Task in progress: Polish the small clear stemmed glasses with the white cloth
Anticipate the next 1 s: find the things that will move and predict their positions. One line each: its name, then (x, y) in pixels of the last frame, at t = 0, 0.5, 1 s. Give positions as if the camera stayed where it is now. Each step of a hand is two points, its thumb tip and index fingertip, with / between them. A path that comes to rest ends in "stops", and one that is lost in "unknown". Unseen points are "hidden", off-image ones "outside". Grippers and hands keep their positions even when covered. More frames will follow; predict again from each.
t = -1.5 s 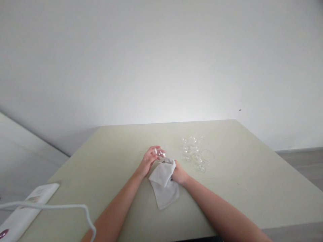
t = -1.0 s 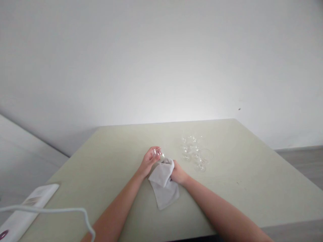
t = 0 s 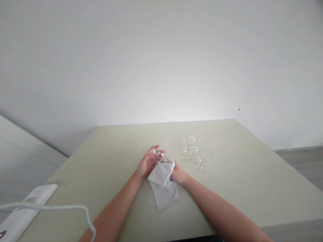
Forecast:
white cloth: (164, 183) (163, 182) (163, 176)
right hand: (161, 168)/(159, 170) (160, 169)/(158, 170) (163, 163)/(161, 164)

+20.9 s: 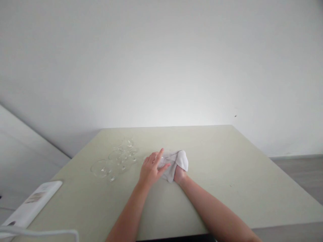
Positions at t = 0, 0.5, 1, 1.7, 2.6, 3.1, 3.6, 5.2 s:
white cloth: (177, 163) (168, 164) (169, 164) (170, 166) (165, 167) (166, 170) (165, 170) (169, 168)
small clear stemmed glass: (164, 161) (163, 160) (161, 160) hidden (159, 164) stops
left hand: (167, 164)/(163, 150) (159, 168)/(165, 153) (157, 161)/(158, 152) (160, 164)/(164, 156) (157, 164)/(156, 163) (155, 165)/(158, 162) (154, 165)/(158, 163) (158, 161)/(159, 156)
right hand: (176, 154)/(163, 158) (163, 164)/(164, 154) unknown

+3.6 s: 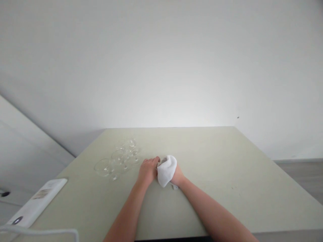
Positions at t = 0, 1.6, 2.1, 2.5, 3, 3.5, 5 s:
white cloth: (167, 171) (171, 169) (171, 167) (171, 166) (167, 168) stops
left hand: (155, 165)/(159, 163) (159, 161)/(161, 157) (159, 162)/(161, 159) (162, 161)/(164, 156) (159, 165)/(160, 161) (160, 167)/(160, 165) (159, 165)/(157, 162)
right hand: (162, 170)/(162, 170) (163, 163)/(164, 166) unknown

